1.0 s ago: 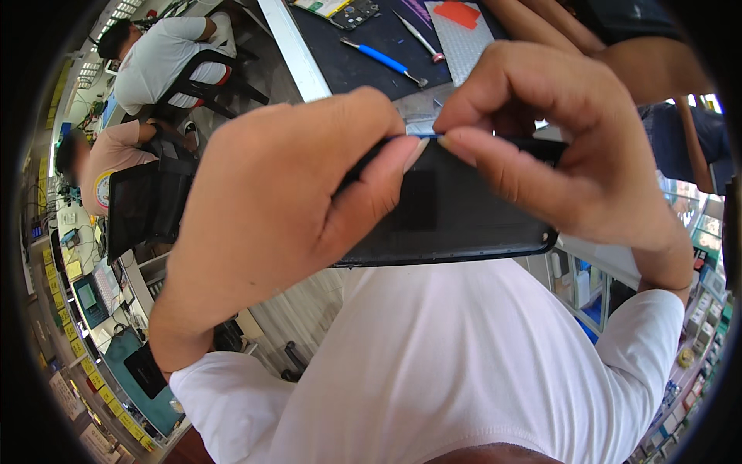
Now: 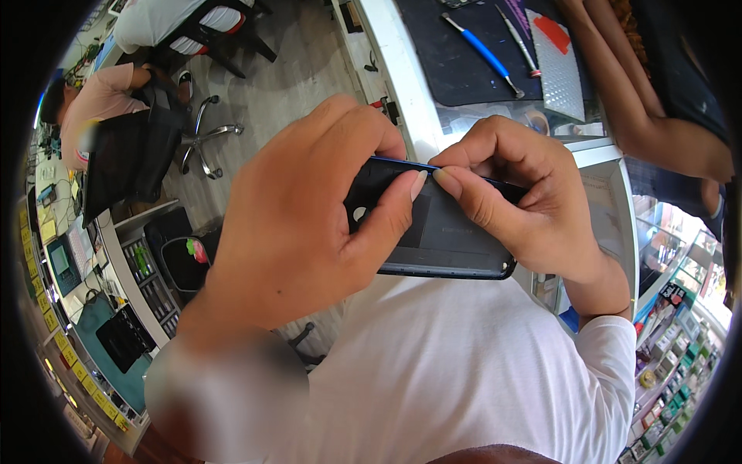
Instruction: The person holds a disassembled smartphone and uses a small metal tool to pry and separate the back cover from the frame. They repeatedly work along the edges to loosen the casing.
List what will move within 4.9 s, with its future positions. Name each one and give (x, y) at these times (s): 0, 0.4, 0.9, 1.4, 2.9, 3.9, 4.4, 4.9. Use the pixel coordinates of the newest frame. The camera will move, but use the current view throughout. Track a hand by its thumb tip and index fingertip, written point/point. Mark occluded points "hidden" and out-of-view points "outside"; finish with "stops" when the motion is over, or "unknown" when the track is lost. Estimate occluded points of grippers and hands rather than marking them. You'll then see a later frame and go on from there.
black phone back cover: (417, 220) (368, 221) (350, 217) (363, 198) (394, 264) (393, 295) (365, 333) (403, 279)
small blue side button: (427, 167) (372, 175) hidden hidden hidden hidden hidden (448, 199)
left hand: (397, 182)/(386, 163) (331, 163)/(333, 164) (315, 148)/(318, 150) (330, 128)/(330, 126) (372, 166)/(355, 189) (244, 207)/(242, 231) (299, 279)/(284, 292) (477, 214)/(423, 242)
right hand: (449, 186)/(444, 176) (406, 182)/(385, 153) (398, 184)/(372, 166) (414, 165)/(400, 150) (504, 130)/(479, 140) (457, 260)/(463, 263) (480, 247)/(467, 252) (458, 260)/(486, 222)

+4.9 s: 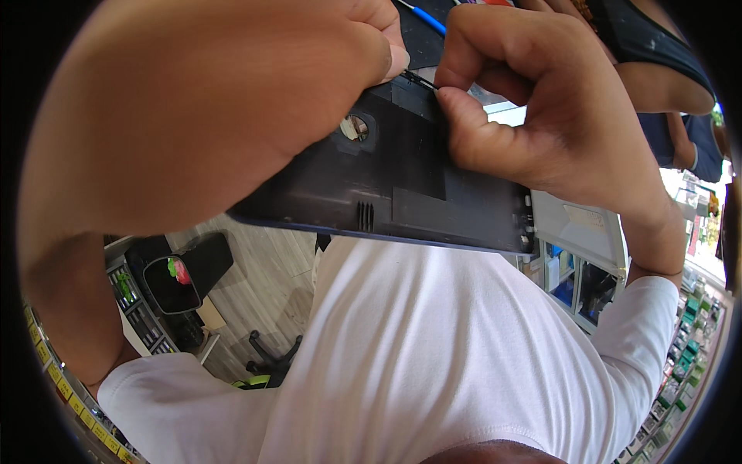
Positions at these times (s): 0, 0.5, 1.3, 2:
black phone back cover: (394, 168) (413, 189) (426, 200) (425, 208)
small blue side button: (425, 82) (442, 106) (463, 117) hidden
left hand: (454, 80)/(409, 124) (442, 76)/(399, 120) (450, 85)/(407, 129) (379, 86)/(359, 120)
right hand: (446, 135)/(464, 105) (493, 127)/(475, 121) (509, 122)/(491, 135) (547, 55)/(451, 39)

